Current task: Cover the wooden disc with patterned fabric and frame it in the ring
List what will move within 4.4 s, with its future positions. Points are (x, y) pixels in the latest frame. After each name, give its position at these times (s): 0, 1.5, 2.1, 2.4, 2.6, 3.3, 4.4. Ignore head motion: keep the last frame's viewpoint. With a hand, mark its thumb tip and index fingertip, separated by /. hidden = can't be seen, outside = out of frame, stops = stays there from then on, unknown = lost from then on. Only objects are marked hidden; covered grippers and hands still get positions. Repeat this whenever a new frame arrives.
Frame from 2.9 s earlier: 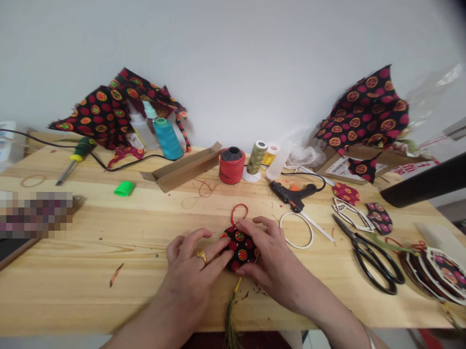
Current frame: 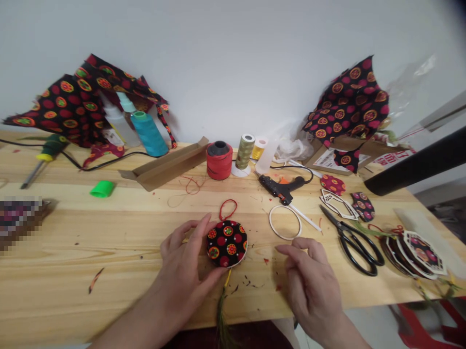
thin wooden ring: (285, 222) (279, 221) (234, 258) (215, 251) (191, 242) (158, 232) (162, 203)
translucent glue bottle with green label: (267, 155) (267, 155) (275, 162) (265, 152) (265, 152) (265, 152) (279, 141)
left hand: (217, 256)/(211, 215) (204, 250)/(212, 225) (218, 247)/(219, 249) (207, 238)/(208, 249) (197, 229)/(201, 236) (186, 223)/(186, 223) (197, 198)/(197, 199)
right hand: (290, 266)/(274, 250) (287, 239)/(283, 243) (261, 244)/(257, 262) (264, 238)/(265, 261) (279, 220)/(271, 221) (271, 218)/(263, 214) (273, 147)/(276, 151)

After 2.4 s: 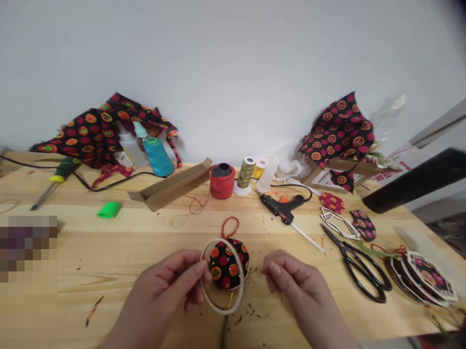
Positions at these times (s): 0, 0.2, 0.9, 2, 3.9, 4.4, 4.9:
thin wooden ring: (222, 276) (199, 267) (167, 257) (172, 227) (175, 225) stops
translucent glue bottle with green label: (267, 174) (267, 174) (267, 174) (279, 165) hidden (281, 244) (266, 228)
left hand: (214, 262)/(214, 274) (204, 252)/(206, 260) (193, 246)/(192, 245) (204, 220)/(204, 220) stops
right hand: (269, 262)/(271, 286) (283, 242)/(275, 243) (275, 240)/(267, 236) (274, 169)/(277, 172) unknown

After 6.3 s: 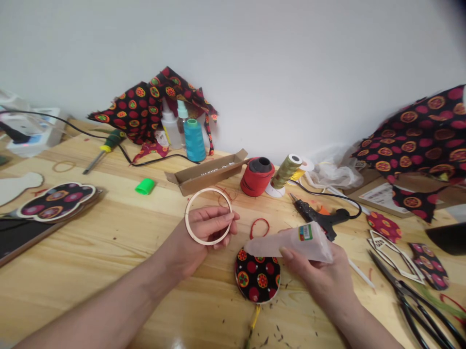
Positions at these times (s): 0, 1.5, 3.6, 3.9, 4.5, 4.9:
translucent glue bottle with green label: (295, 243) (295, 236) outside (357, 257) (334, 268) (336, 271)
right hand: (280, 249)/(282, 247) (288, 235)/(292, 249) outside (368, 253)/(361, 260) (332, 263)/(329, 280) (328, 267)/(328, 285)

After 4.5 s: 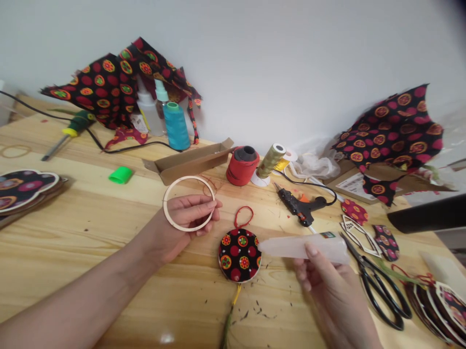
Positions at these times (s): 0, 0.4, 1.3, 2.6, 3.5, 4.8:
translucent glue bottle with green label: (307, 248) (308, 251) (302, 240) (316, 282) (332, 275) (279, 284)
right hand: (306, 244)/(303, 259) (302, 247)/(302, 263) (290, 238)/(294, 259) (298, 284)/(311, 311) (313, 274)/(319, 300) (262, 289)/(265, 275)

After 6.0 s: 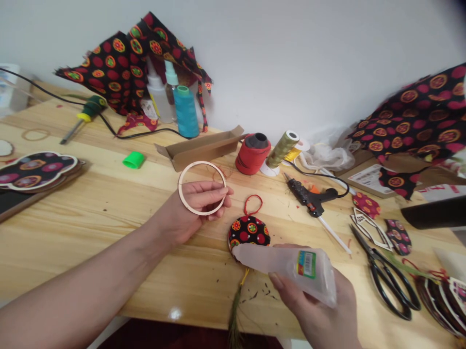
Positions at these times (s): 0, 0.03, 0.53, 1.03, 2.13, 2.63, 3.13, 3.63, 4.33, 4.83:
translucent glue bottle with green label: (290, 267) (290, 267) (311, 282) (326, 285) (305, 252) (365, 239) (446, 179) outside (307, 161) (296, 165)
right hand: (273, 272)/(275, 261) (273, 271)/(275, 261) (291, 286)/(294, 273) (307, 289)/(311, 280) (301, 254)/(300, 281) (395, 239)/(370, 255) unknown

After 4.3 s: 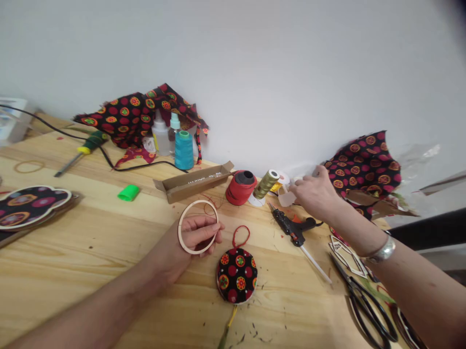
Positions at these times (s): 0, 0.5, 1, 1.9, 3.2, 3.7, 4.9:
thin wooden ring: (199, 227) (203, 228) (203, 228) (243, 284) (243, 273) stops
translucent glue bottle with green label: (288, 195) (280, 197) (279, 199) (287, 193) stops
left hand: (226, 225)/(225, 230) (225, 225)/(225, 233) (225, 226)/(224, 234) (229, 261)/(235, 261) (230, 254)/(234, 252) (227, 255)/(231, 254) (226, 255)/(230, 255)
right hand: (300, 192)/(295, 195) (291, 190)/(284, 193) (289, 189)/(283, 191) (271, 267)/(262, 262) (258, 259)/(256, 261) (257, 259)/(251, 261) (257, 260)/(250, 261)

